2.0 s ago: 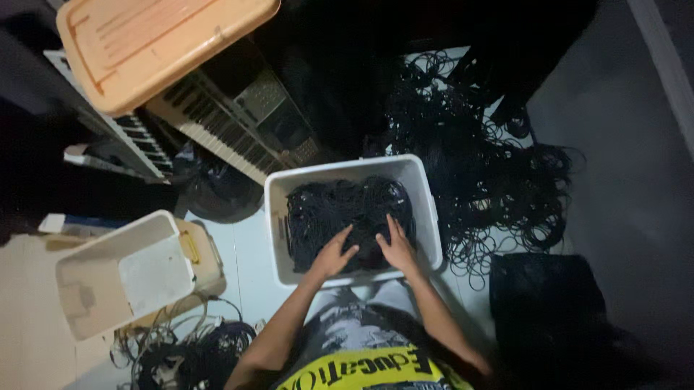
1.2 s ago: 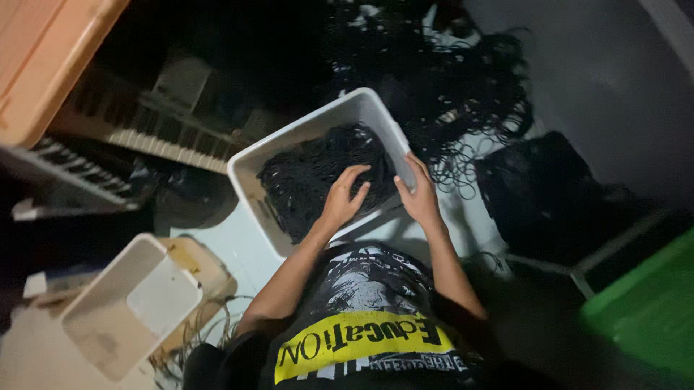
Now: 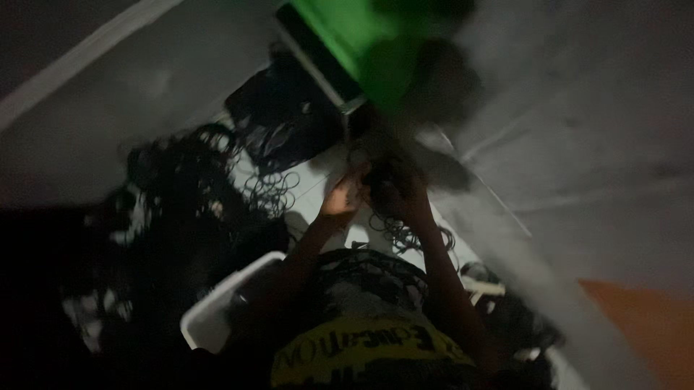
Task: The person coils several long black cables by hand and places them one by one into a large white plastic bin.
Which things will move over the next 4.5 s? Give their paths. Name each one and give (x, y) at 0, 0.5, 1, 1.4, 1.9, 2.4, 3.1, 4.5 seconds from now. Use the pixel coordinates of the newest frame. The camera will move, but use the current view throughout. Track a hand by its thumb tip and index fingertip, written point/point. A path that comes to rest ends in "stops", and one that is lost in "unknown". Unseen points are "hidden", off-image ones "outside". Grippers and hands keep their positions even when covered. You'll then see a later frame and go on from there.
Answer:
coiled black cable: (397, 232) (397, 232) (397, 232) (397, 232) (397, 232) (397, 232) (389, 227) (384, 207)
left hand: (367, 192)/(366, 174) (389, 194)/(402, 176) (400, 199)/(415, 182) (392, 197)/(401, 180) (381, 201)/(385, 192) (380, 214)/(383, 207) (371, 231)/(373, 223) (373, 225)/(369, 210)
right hand: (387, 188)/(389, 172) (403, 206)/(423, 190) (409, 214)/(433, 202) (398, 213)/(417, 201) (382, 222)/(392, 215) (377, 226)/(386, 219) (375, 242)/(383, 232) (386, 219)/(396, 216)

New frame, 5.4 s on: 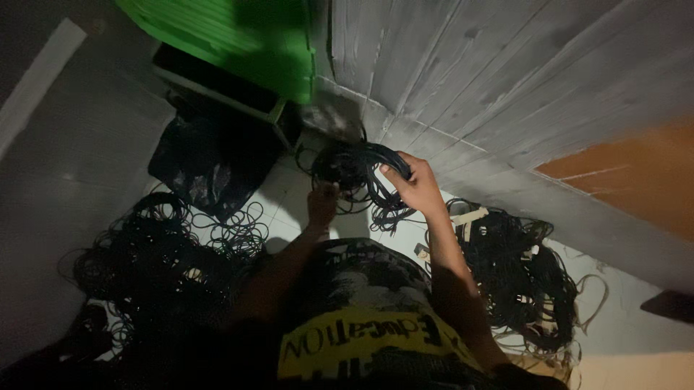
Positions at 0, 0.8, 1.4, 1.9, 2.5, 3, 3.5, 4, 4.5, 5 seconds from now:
coiled black cable: (367, 179) (368, 191) (366, 184) (373, 179) (368, 189) (371, 179) (371, 177) (358, 183) (365, 187) (364, 193)
left hand: (340, 186)/(336, 190) (348, 192)/(347, 192) (362, 175)/(372, 178) (351, 184)/(366, 176) (352, 210)/(331, 181) (359, 205)/(358, 201) (350, 179)/(359, 185) (310, 174)/(317, 188) (329, 172)/(321, 190) (340, 186)/(334, 182)
right hand: (382, 167)/(385, 167) (385, 178)/(389, 182) (371, 190)/(376, 170) (380, 187)/(383, 175) (389, 194)/(381, 187) (395, 184)/(390, 180) (397, 188)/(391, 184) (386, 198)/(383, 195) (384, 206)/(399, 163) (374, 206)/(383, 166)

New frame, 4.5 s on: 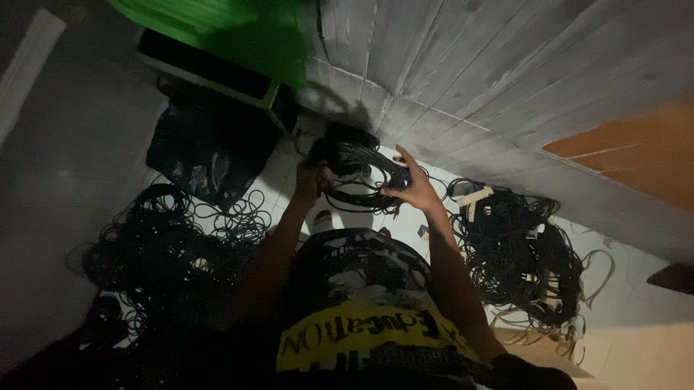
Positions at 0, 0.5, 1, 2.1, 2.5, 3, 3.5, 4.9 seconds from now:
coiled black cable: (362, 177) (362, 182) (361, 185) (445, 226) (421, 241) (384, 287) (349, 329) (341, 365)
left hand: (324, 162)/(318, 181) (338, 173)/(332, 170) (342, 171)/(342, 162) (470, 213)/(470, 211) (451, 236)/(451, 235) (420, 297)/(418, 294) (377, 356)/(382, 364) outside
right hand: (383, 195)/(398, 149) (372, 197)/(380, 154) (361, 179)/(366, 174) (482, 237)/(486, 233) (446, 259)/(453, 258) (398, 313)/(404, 317) (347, 360)/(347, 385) outside

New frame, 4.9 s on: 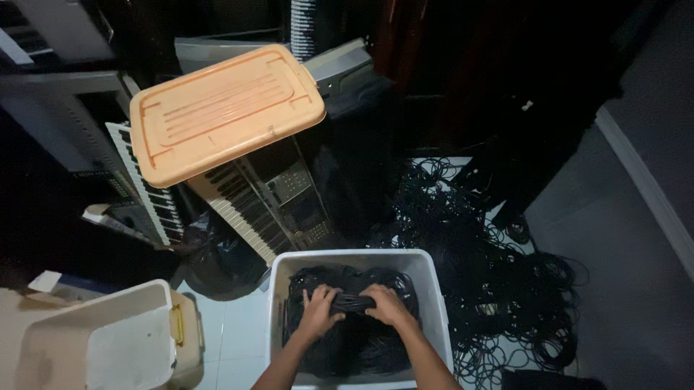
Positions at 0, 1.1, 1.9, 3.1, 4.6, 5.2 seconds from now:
left hand: (341, 320)/(338, 293) (365, 321)/(363, 311) outside outside outside outside
right hand: (368, 315)/(362, 293) (379, 317)/(380, 290) (376, 382)/(363, 347) outside outside outside

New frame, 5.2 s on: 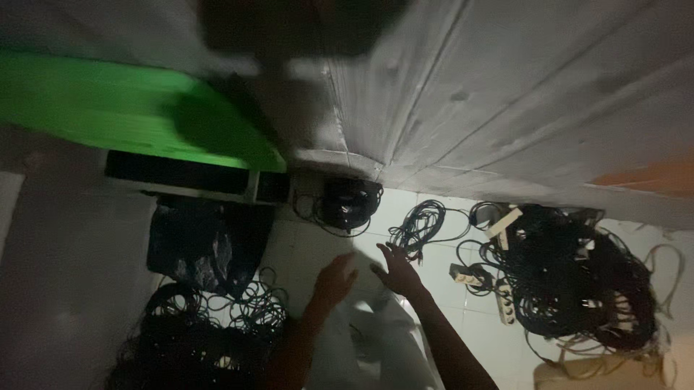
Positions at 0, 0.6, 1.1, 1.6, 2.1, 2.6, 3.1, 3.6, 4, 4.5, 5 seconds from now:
thick black cable coil: (350, 206) (350, 206) (350, 206) (350, 207) (351, 213) (350, 223) (351, 230) (350, 236) (350, 254) (331, 307) (324, 328)
left hand: (356, 271)/(352, 253) (348, 249)/(344, 238) (347, 238)/(343, 228) (347, 242)/(342, 231) (356, 245)/(351, 238) (347, 252)/(339, 245) (347, 260)/(340, 251) (343, 275)/(335, 263) (338, 300)/(333, 280) (329, 323)/(326, 291) (310, 303)/(296, 274)
right hand: (372, 268)/(380, 245) (355, 250)/(361, 234) (351, 242)/(353, 225) (355, 241)/(352, 222) (350, 247)/(349, 240) (351, 247)/(352, 245) (347, 260)/(349, 245) (353, 257)/(354, 257) (360, 274)/(363, 267) (341, 285)/(345, 278) (344, 288)/(364, 300)

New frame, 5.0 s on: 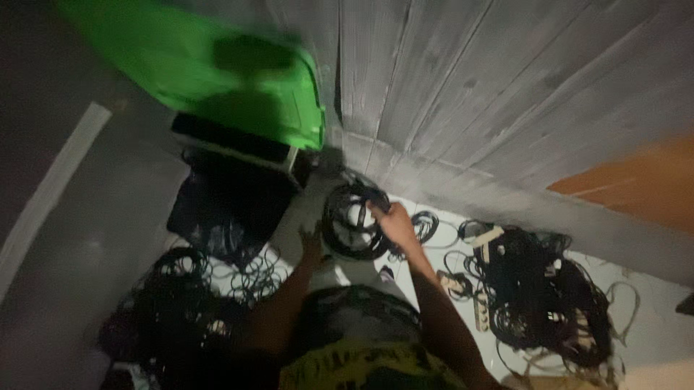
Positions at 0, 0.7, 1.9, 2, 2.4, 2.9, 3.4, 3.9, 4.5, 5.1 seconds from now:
thick black cable coil: (356, 221) (364, 217) (369, 210) (369, 212) (358, 219) (339, 211) (339, 209) (343, 213) (350, 222) (334, 213)
left hand: (330, 239)/(323, 215) (327, 203)/(359, 205) (337, 209)/(338, 198) (342, 216)/(340, 204) (369, 213)/(378, 212) (318, 193)/(344, 185) (310, 192)/(342, 191) (349, 209)/(356, 215) (340, 211)/(360, 220) (326, 201)/(338, 200)
right hand: (370, 203)/(380, 219) (371, 202)/(382, 215) (372, 219)/(374, 214) (372, 222)/(374, 216) (360, 230)/(363, 225) (367, 225)/(366, 227) (370, 226)/(370, 227) (348, 219)/(353, 208) (362, 206)/(358, 213) (356, 237)/(357, 235)

